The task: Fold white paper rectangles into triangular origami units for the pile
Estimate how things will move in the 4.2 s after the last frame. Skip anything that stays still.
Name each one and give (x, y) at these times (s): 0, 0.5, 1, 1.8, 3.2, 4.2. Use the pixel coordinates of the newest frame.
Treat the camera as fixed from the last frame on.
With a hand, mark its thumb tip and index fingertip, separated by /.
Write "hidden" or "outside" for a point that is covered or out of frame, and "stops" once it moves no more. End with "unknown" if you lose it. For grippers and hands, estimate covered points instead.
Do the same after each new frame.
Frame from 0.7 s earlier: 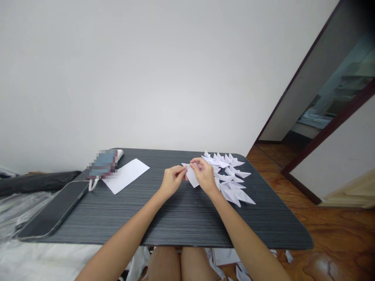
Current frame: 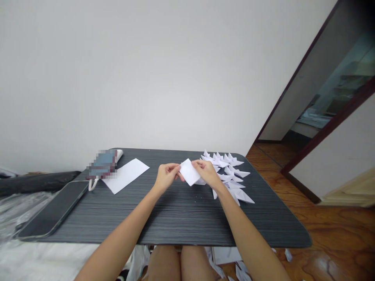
folded white origami paper: (189, 172) (184, 181) (182, 173) (187, 162) (190, 170) (190, 172)
left hand: (182, 166)/(185, 170) (182, 167)/(179, 175) (175, 161)/(180, 163) (180, 166)/(183, 165) (184, 168)/(186, 164) (181, 171)/(181, 177)
right hand: (192, 163)/(189, 169) (185, 172)/(185, 179) (187, 164)/(186, 170) (188, 170)/(188, 162) (190, 166)/(193, 164) (190, 169)/(189, 173)

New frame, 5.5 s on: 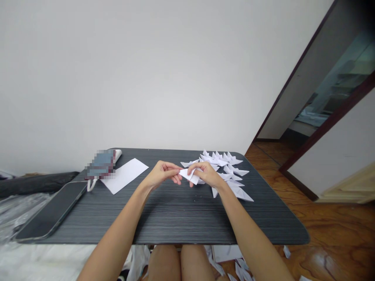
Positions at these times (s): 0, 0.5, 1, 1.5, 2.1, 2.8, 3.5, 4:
folded white origami paper: (189, 176) (189, 171) (187, 174) (188, 170) (186, 170) (173, 194) stops
left hand: (181, 172)/(185, 171) (182, 170)/(185, 170) (182, 170)/(181, 177) (176, 162)/(181, 159) (181, 167)/(182, 165) (170, 195)/(172, 190) (172, 199)/(173, 195) unknown
right hand: (190, 173)/(188, 175) (188, 168)/(186, 167) (187, 166)/(183, 170) (190, 161)/(187, 164) (185, 167)/(186, 165) (176, 187)/(172, 188) (174, 202)/(170, 194) (176, 192)/(174, 196)

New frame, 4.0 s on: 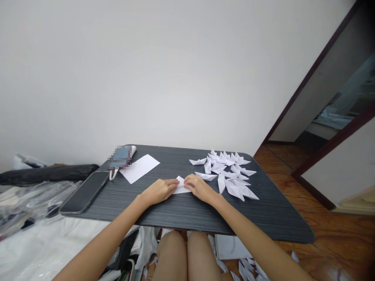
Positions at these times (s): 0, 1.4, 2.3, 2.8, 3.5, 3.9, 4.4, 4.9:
folded white origami paper: (180, 186) (180, 186) (180, 191) (180, 187) (180, 189) (180, 188) (182, 183) (193, 151)
right hand: (185, 185)/(183, 188) (193, 192)/(189, 188) (188, 192)/(186, 194) (187, 189)/(187, 188) (195, 196)/(189, 194) (187, 190)/(189, 186) (185, 185)/(184, 183) (199, 156)/(198, 153)

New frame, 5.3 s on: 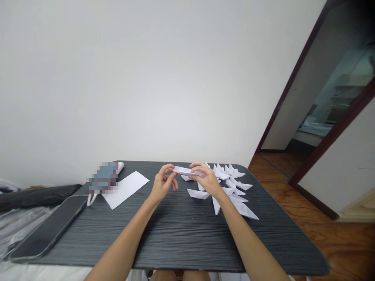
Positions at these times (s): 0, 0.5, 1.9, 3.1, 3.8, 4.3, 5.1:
folded white origami paper: (184, 171) (187, 170) (189, 181) (186, 171) (185, 170) (186, 176) (185, 180)
left hand: (176, 173)/(175, 168) (175, 174)/(177, 172) (180, 179)/(179, 177) (176, 176)/(176, 174) (175, 176)/(176, 173) (173, 175)/(175, 175) (176, 179)/(176, 184)
right hand: (190, 177)/(190, 175) (200, 173)/(200, 157) (198, 176)/(194, 174) (195, 172)/(194, 174) (197, 171)/(199, 171) (195, 174)/(196, 176) (195, 176)/(191, 176)

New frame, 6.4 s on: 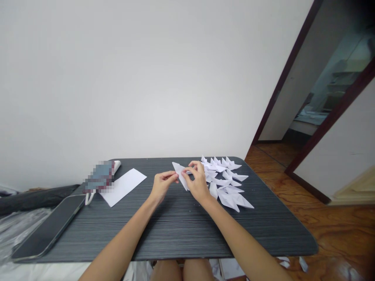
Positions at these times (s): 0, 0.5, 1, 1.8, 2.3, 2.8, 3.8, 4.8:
left hand: (178, 176)/(181, 175) (178, 175)/(180, 177) (180, 178)/(181, 174) (177, 176)/(179, 172) (170, 170)/(173, 169) (180, 176)/(178, 170) (179, 175)/(177, 176) (181, 177)/(177, 173)
right hand: (184, 173)/(183, 174) (181, 178)/(178, 175) (183, 175)/(182, 178) (184, 173)/(183, 171) (182, 174)/(180, 171) (181, 173)/(181, 170) (179, 180)/(179, 181) (185, 178)/(177, 172)

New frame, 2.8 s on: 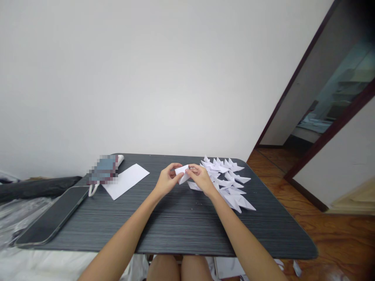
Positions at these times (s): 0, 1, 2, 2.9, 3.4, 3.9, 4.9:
folded white origami paper: (183, 173) (183, 175) (181, 172) (183, 174) (187, 177) (184, 171) (174, 191)
left hand: (184, 174)/(182, 168) (183, 173)/(181, 174) (186, 175)/(182, 171) (184, 173)/(182, 173) (186, 174)/(186, 171) (186, 177)/(185, 176) (166, 196)/(168, 196)
right hand: (186, 171)/(186, 168) (184, 177)/(183, 179) (189, 176)/(181, 170) (187, 172)/(187, 178) (189, 169)/(188, 175) (187, 173)/(186, 168) (176, 198)/(172, 190)

